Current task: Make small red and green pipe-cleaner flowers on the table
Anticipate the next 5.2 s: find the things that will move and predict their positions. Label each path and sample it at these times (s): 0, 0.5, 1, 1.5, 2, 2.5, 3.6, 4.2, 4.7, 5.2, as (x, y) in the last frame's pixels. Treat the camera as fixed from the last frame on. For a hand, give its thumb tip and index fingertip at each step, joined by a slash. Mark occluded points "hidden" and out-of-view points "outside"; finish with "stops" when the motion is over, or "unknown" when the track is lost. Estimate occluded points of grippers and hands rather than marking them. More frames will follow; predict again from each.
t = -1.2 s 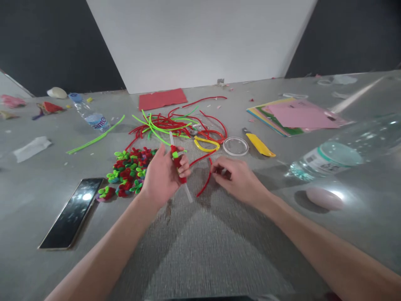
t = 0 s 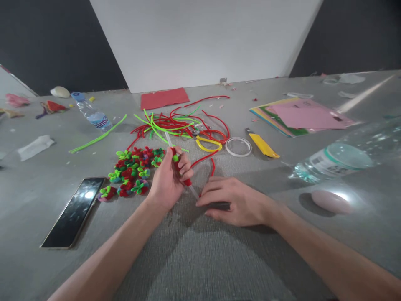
clear stick wrapped in red and green pipe cleaners: (181, 167) (176, 169) (176, 169) (178, 170) (180, 171) (180, 172) (193, 173) (195, 174) stops
short red pipe cleaner: (212, 173) (214, 169) (208, 158) stops
left hand: (172, 147)/(179, 154) (169, 147)/(175, 155) (171, 147)/(176, 154) (174, 148)/(180, 156) (178, 148)/(183, 157) (179, 149)/(184, 158) (186, 154)/(199, 156) (199, 166)/(198, 154) (201, 164)/(196, 156) (202, 167)/(196, 158)
right hand: (207, 211)/(198, 210) (210, 197)/(201, 199) (208, 194)/(203, 192) (206, 194)/(203, 186) (208, 192)/(204, 187) (207, 192)/(204, 186) (210, 191)/(201, 185) stops

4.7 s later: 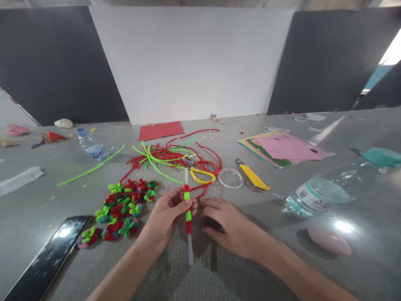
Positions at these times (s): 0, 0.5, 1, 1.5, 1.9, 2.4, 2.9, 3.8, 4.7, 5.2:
clear stick wrapped in red and green pipe cleaners: (188, 211) (186, 213) (180, 206) (171, 200) (173, 207) (179, 219) (180, 220) (182, 227) stops
green pipe cleaner: (160, 172) (160, 172) (160, 172) (160, 172) (160, 172) (160, 172) (158, 165) (199, 199) (191, 188) (192, 190)
left hand: (194, 200)/(190, 189) (195, 203)/(189, 191) (185, 194)/(181, 184) (175, 188)/(172, 177) (180, 195)/(182, 185) (182, 205)/(185, 205) (182, 205)/(186, 202) (190, 200)/(187, 216) (196, 181)/(193, 197) (198, 186)/(193, 207)
right hand: (205, 229)/(196, 223) (205, 229)/(196, 222) (205, 228)/(199, 223) (206, 227)/(200, 223) (208, 208)/(203, 210) (173, 174)/(172, 177) (155, 170)/(158, 165) (205, 202)/(206, 207) (200, 186)/(203, 188) (201, 189)/(203, 192)

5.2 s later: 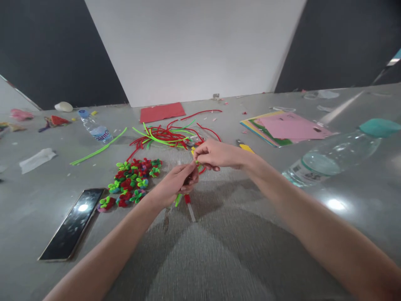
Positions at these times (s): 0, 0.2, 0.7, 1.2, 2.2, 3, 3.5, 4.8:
green pipe cleaner: (193, 166) (194, 169) (193, 165) (170, 145) (175, 150) (169, 154) (172, 153) (173, 155)
scissors with yellow and red handles: (194, 149) (194, 149) (194, 149) (196, 149) (217, 140) (202, 147) (201, 151) (201, 154)
left hand: (199, 162)/(194, 180) (198, 163)/(192, 180) (195, 161)/(191, 179) (170, 144)/(168, 161) (176, 148)/(173, 164) (170, 147)/(168, 163) (173, 150)/(171, 165) (173, 153)/(172, 166)
right hand: (201, 164)/(203, 167) (194, 165)/(203, 168) (189, 161)/(203, 164) (202, 152)/(196, 149) (218, 145)/(215, 143) (203, 153)/(208, 145) (204, 154)/(209, 149) (207, 153)/(212, 151)

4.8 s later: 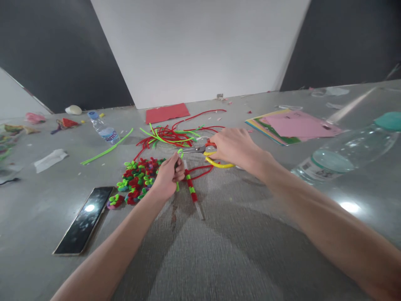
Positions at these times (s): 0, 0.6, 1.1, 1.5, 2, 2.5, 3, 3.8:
green pipe cleaner: (180, 154) (180, 154) (192, 152) (194, 153) (195, 153) (191, 152) (185, 148) (193, 159)
cut piece of green pipe cleaner: hidden hidden hidden hidden hidden (196, 158) (190, 153) (218, 139)
scissors with yellow and red handles: (209, 150) (210, 148) (244, 140) (247, 142) stops
left hand: (179, 152)/(179, 164) (181, 150)/(178, 164) (189, 152)/(184, 168) (191, 154)/(186, 171) (192, 155)/(187, 173) (187, 153)/(180, 175) (181, 150)/(176, 170) (195, 157)/(190, 174)
right hand: (213, 152)/(218, 150) (214, 149)/(218, 148) (239, 138)/(249, 134) (236, 134)/(237, 136) (205, 156)/(200, 156) (195, 153)/(198, 150) (188, 147)/(196, 147) (226, 130)/(227, 127)

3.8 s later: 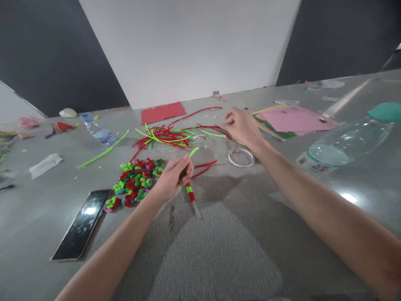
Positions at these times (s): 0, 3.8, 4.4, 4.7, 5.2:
green pipe cleaner: (189, 158) (204, 167) (211, 167) stops
left hand: (190, 156)/(187, 174) (201, 171)/(196, 179) (198, 171)/(193, 176) (193, 166)/(190, 175) (197, 167)/(198, 175)

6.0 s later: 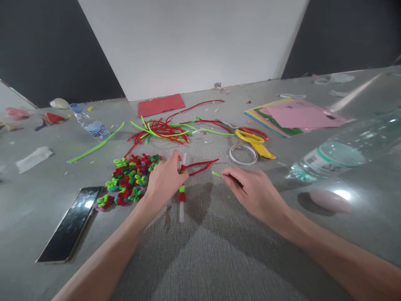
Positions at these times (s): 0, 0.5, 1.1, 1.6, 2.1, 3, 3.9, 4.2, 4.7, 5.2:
clear stick wrapped in red and green pipe cleaners: (182, 187) (193, 170) (210, 173) (212, 179) (198, 182) (210, 177) (194, 183) (194, 182) (207, 174) (212, 183)
green pipe cleaner: (218, 175) (229, 175) (222, 178) (232, 187) (223, 185) (218, 177) (228, 185) (228, 184) (219, 176) (221, 184)
left hand: (184, 172)/(183, 163) (208, 171)/(208, 169) (208, 174)/(217, 175) (216, 182)/(215, 188) (218, 191)/(212, 196) (214, 179)/(217, 184) (206, 184)/(204, 193) (209, 184)/(206, 191) (211, 176)/(215, 176) (216, 184)/(221, 187)
right hand: (224, 176)/(223, 181) (230, 174)/(231, 183) (224, 177)/(226, 191) (224, 183)/(226, 194) (223, 183)/(233, 193) (218, 182)/(216, 189) (225, 185)/(221, 190) (225, 185)/(222, 190) (229, 182)/(227, 189) (223, 183)/(224, 189)

